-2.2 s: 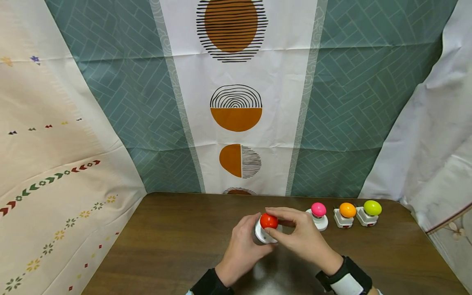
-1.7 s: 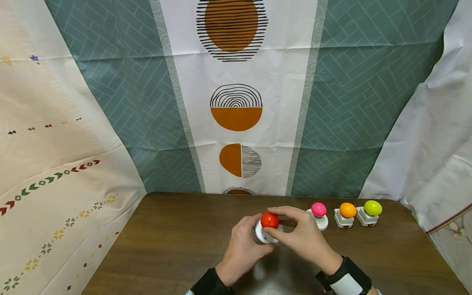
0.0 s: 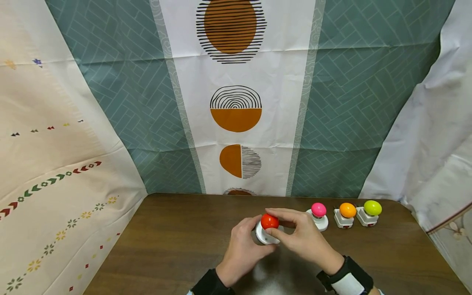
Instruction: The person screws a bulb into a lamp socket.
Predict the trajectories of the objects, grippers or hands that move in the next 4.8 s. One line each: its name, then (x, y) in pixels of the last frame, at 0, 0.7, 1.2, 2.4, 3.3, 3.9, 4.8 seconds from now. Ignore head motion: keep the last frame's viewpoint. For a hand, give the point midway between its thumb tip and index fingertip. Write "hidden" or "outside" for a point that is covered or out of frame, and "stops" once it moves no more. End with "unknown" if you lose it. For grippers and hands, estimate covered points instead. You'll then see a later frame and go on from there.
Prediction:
red light bulb: (269, 221) (270, 219) (270, 219) (258, 217) (264, 224) (265, 229) (283, 205)
round white lamp socket: (267, 234) (267, 232) (267, 232) (260, 229) (265, 235) (267, 239) (283, 216)
left hand: (270, 231) (270, 230) (270, 229) (261, 230) (264, 234) (266, 236) (247, 225)
right hand: (265, 223) (266, 219) (266, 220) (269, 228) (264, 235) (263, 238) (281, 216)

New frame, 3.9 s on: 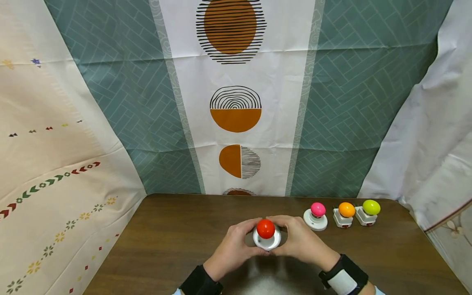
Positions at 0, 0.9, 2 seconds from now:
red light bulb: (265, 229) (283, 205) (283, 205)
round white lamp socket: (267, 238) (283, 215) (284, 216)
left hand: (266, 236) (247, 226) (244, 230)
right hand: (263, 238) (281, 216) (282, 217)

